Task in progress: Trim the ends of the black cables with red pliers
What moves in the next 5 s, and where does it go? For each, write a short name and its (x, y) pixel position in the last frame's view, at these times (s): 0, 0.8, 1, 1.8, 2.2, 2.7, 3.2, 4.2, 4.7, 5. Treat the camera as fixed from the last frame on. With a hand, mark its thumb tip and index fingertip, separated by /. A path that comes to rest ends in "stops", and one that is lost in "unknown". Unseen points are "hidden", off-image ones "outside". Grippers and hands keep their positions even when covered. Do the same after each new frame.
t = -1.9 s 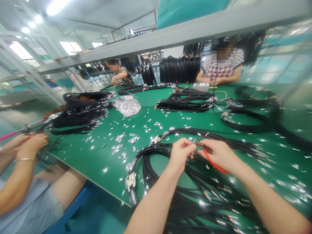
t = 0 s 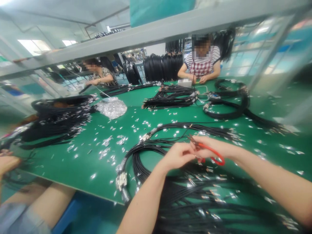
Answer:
red-handled pliers: (205, 151) (207, 154) (210, 158) (194, 144) (202, 146) (199, 149) (199, 150) (191, 144) (199, 155) (204, 153)
black cable: (194, 155) (195, 153) (200, 157) (189, 151) (181, 142) (181, 142) (182, 142) (184, 150) (190, 151) (194, 151)
left hand: (196, 157)/(196, 160) (196, 156)/(199, 159) (201, 161)/(205, 167) (190, 149)/(186, 150) (182, 137)/(182, 137) (183, 138)/(183, 139) (184, 138)/(184, 140) (188, 147)/(187, 149) (192, 155)/(194, 158) (195, 151)/(198, 153)
right hand: (196, 156)/(195, 153) (198, 156)/(200, 154) (202, 163)/(198, 157) (191, 147)/(193, 151) (194, 142)/(196, 138) (192, 143)/(200, 144) (195, 142)/(201, 145) (192, 144)/(186, 146) (195, 152)/(192, 153) (196, 152)/(196, 149)

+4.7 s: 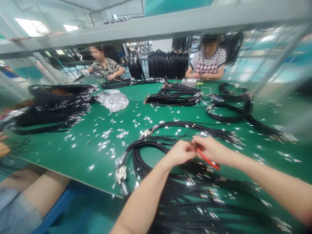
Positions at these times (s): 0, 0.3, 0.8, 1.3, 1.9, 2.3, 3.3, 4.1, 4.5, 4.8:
red-handled pliers: (203, 155) (210, 153) (196, 142) (188, 142) (198, 142) (196, 144) (234, 144) (213, 141) stops
black cable: (195, 150) (199, 151) (182, 138) (180, 134) (178, 135) (179, 136) hidden hidden hidden hidden
black cable: hidden hidden hidden hidden hidden hidden (204, 168) (197, 144) (198, 146) (197, 144)
left hand: (196, 155)/(198, 158) (200, 151)/(204, 153) (183, 134)/(183, 134) (180, 131)/(179, 131) (177, 128)/(176, 131) (179, 130)/(178, 132) (203, 170)/(204, 168) (199, 145)/(195, 144) (199, 145)/(197, 149) (198, 144)/(196, 148)
right hand: (199, 152)/(197, 153) (201, 152)/(201, 149) (187, 136)/(190, 133) (179, 138)/(183, 135) (185, 137)/(187, 143) (183, 139)/(189, 149) (221, 142)/(222, 135) (201, 137)/(201, 130) (197, 138)/(200, 137) (198, 137)/(201, 135)

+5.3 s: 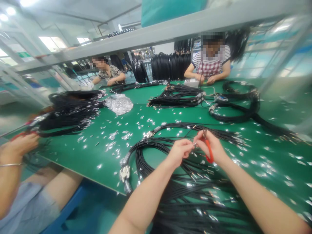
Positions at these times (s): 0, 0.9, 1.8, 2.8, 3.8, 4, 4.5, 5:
red-handled pliers: (208, 145) (201, 152) (197, 144) (211, 159) (188, 142) (191, 141) (196, 148) (199, 153)
black cable: (194, 146) (188, 143) (190, 146) (197, 152) (177, 136) (178, 136) (179, 138) (182, 140)
left hand: (195, 145)/(192, 148) (190, 141)/(189, 142) (192, 144)/(189, 146) (195, 149)/(197, 151) (178, 134)/(179, 135) (178, 133)/(179, 135) (179, 133)/(178, 136) (183, 137)/(182, 140)
right hand: (195, 140)/(198, 140) (193, 147)/(193, 141) (197, 142)/(188, 141) (202, 162)/(203, 155) (176, 140)/(182, 137) (178, 139)/(185, 136) (184, 143)/(188, 149) (189, 143)/(190, 153)

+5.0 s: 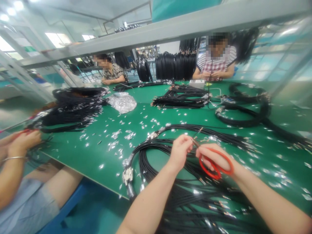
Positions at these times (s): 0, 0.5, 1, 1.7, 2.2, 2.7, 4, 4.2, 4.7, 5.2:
red-handled pliers: (211, 159) (231, 147) (234, 147) (211, 150) (232, 144) (209, 142) (208, 142) (209, 143) (211, 142) (206, 150)
black cable: hidden hidden (208, 148) (200, 147) (195, 144) (194, 143) (194, 144) (194, 141) (196, 145) (189, 138)
left hand: (193, 141)/(191, 144) (211, 166)/(215, 161) (206, 151)/(207, 153) (203, 145)/(201, 151) (196, 140)/(195, 145) (195, 139)/(195, 145) (195, 140)/(194, 145) (196, 140)/(194, 144) (198, 142)/(196, 147) (190, 137)/(189, 140)
right hand: (199, 148)/(200, 158) (217, 138)/(219, 133) (217, 140)/(217, 135) (202, 145)/(204, 148) (216, 135)/(218, 132) (196, 136)/(200, 134) (195, 137)/(199, 135) (197, 136)/(200, 135) (199, 137)/(201, 138) (196, 146)/(199, 144)

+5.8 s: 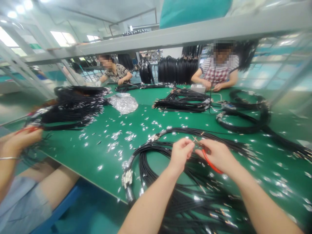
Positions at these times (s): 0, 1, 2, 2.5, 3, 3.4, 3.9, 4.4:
red-handled pliers: (207, 156) (205, 151) (213, 154) (217, 156) (200, 150) (200, 151) (203, 156) (206, 158)
black cable: (193, 144) (196, 151) (203, 162) (192, 141) (189, 143) (188, 143) stops
left hand: (195, 143)/(193, 146) (201, 155)/(200, 158) (213, 170)/(211, 169) (193, 143)/(191, 143) (190, 142)/(190, 141) (188, 140)/(188, 142) (188, 139)/(185, 142) (190, 142)/(187, 144)
right hand: (198, 150)/(198, 148) (205, 153)/(199, 156) unknown

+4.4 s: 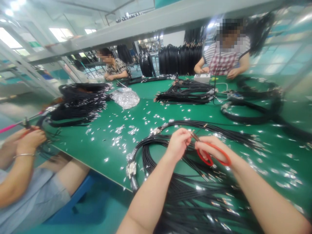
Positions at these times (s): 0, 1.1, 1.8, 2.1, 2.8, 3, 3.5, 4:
red-handled pliers: (208, 150) (239, 157) (211, 132) (208, 131) (207, 136) (206, 134) (208, 138) (202, 143)
black cable: hidden (218, 172) (203, 145) (198, 139) (199, 138) (197, 137) (198, 140) (190, 134)
left hand: (191, 134)/(189, 136) (220, 170)/(218, 171) (205, 142)/(203, 145) (199, 138)/(198, 142) (198, 138)/(199, 143) (197, 137)/(199, 142) (199, 137)/(197, 142) (191, 131)/(190, 134)
right hand: (195, 144)/(203, 154) (232, 155)/(233, 146) (203, 135)/(207, 122) (201, 133)/(203, 122) (199, 133)/(203, 126) (199, 131)/(203, 126) (200, 134)/(202, 128) (196, 141)/(195, 133)

